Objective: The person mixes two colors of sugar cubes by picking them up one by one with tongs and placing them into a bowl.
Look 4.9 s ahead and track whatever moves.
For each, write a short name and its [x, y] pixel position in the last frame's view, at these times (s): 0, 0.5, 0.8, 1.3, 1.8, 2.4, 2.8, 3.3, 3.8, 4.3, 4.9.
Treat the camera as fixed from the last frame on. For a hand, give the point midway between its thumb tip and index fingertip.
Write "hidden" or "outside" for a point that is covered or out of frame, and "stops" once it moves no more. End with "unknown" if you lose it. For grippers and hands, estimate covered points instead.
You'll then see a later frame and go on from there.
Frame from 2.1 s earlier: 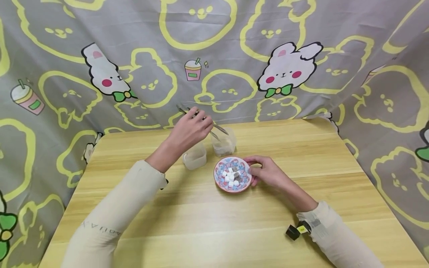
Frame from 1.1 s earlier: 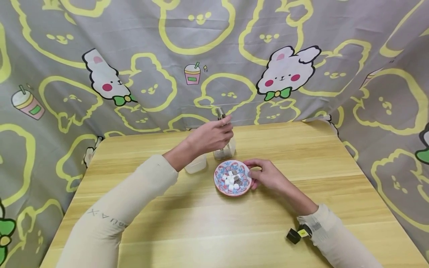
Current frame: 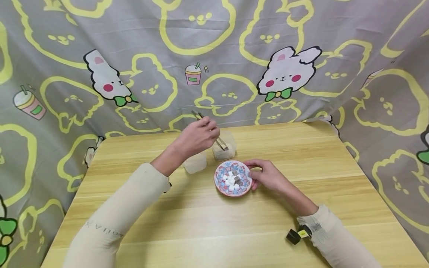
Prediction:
metal tongs: [210, 130] [198, 132] [196, 137] [199, 151] [208, 160] [202, 146] [201, 132] [213, 128] [223, 129] [227, 131] [228, 132]
brown sugar cube: [226, 148] [227, 145] [229, 148] [229, 168] [235, 172] stops
left hand: [211, 130] [200, 130] [199, 134] [208, 151] [216, 160] [210, 145] [204, 128] [214, 124] [224, 129] [227, 132] [226, 133]

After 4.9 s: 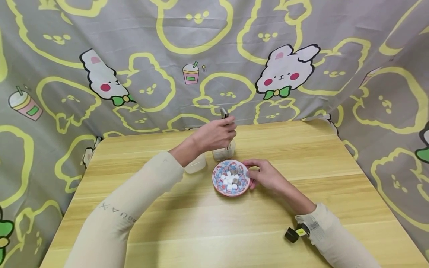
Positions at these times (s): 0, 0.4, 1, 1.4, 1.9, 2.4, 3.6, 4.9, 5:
metal tongs: [226, 131] [214, 126] [197, 128] [195, 141] [200, 155] [200, 152] [210, 128] [218, 132] [218, 132]
brown sugar cube: hidden [229, 147] [224, 142] [225, 152] [228, 169] [231, 175] stops
left hand: [225, 132] [215, 126] [199, 126] [198, 138] [205, 155] [206, 153] [212, 124] [218, 133] [218, 133]

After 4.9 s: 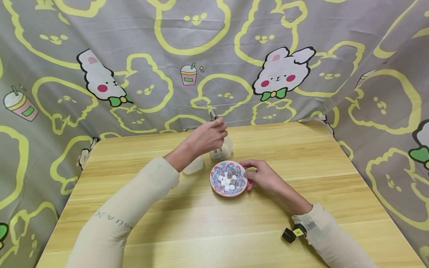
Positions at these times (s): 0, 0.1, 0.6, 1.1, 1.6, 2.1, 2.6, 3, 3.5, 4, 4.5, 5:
metal tongs: [216, 132] [216, 133] [214, 132] [201, 129] [192, 137] [192, 155] [195, 155] [197, 142] [199, 125] [207, 131] [212, 135] [213, 135]
brown sugar cube: hidden hidden [218, 151] [220, 147] [222, 150] [223, 167] [224, 171] stops
left hand: [216, 134] [216, 134] [213, 134] [202, 128] [193, 134] [196, 154] [198, 153] [201, 141] [200, 122] [210, 128] [214, 134] [213, 135]

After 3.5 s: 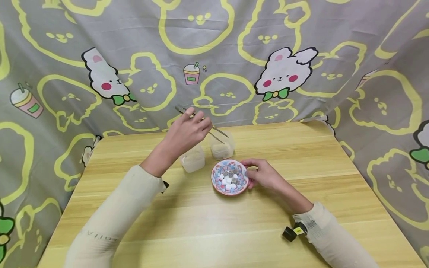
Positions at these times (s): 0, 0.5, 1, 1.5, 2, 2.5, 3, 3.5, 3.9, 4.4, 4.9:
metal tongs: [202, 124] [210, 130] [214, 134] [215, 134] [206, 131] [198, 137] [194, 145] [194, 156] [194, 157] [196, 140] [211, 127]
brown sugar cube: hidden hidden hidden hidden [226, 146] [226, 147] [226, 154] [227, 165] [227, 168] stops
left hand: [203, 121] [212, 127] [216, 132] [216, 134] [209, 130] [201, 134] [197, 143] [199, 154] [199, 155] [200, 137] [211, 124]

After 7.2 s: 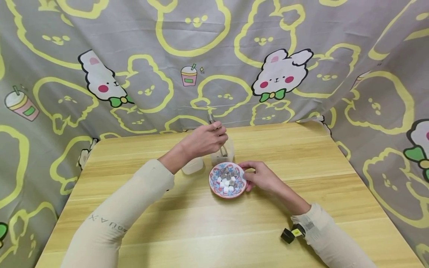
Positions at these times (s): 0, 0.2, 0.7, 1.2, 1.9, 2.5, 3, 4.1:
metal tongs: [217, 133] [215, 134] [200, 132] [196, 146] [196, 161] [199, 146] [203, 129] [213, 138]
brown sugar cube: [225, 155] [227, 154] [225, 146] [226, 160] [223, 176] stops
left hand: [217, 138] [216, 134] [202, 130] [200, 143] [201, 161] [205, 144] [207, 127] [214, 139]

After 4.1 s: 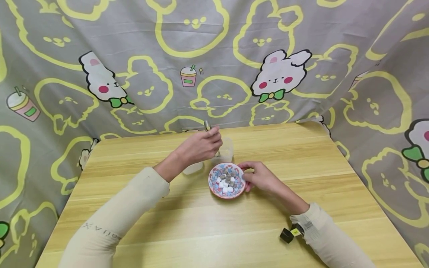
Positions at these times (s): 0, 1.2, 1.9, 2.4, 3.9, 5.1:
metal tongs: [212, 138] [196, 135] [190, 152] [192, 163] [203, 130] [219, 141]
brown sugar cube: hidden [223, 149] [224, 166] [224, 178] hidden hidden
left hand: [213, 139] [197, 134] [192, 150] [192, 161] [206, 129] [218, 147]

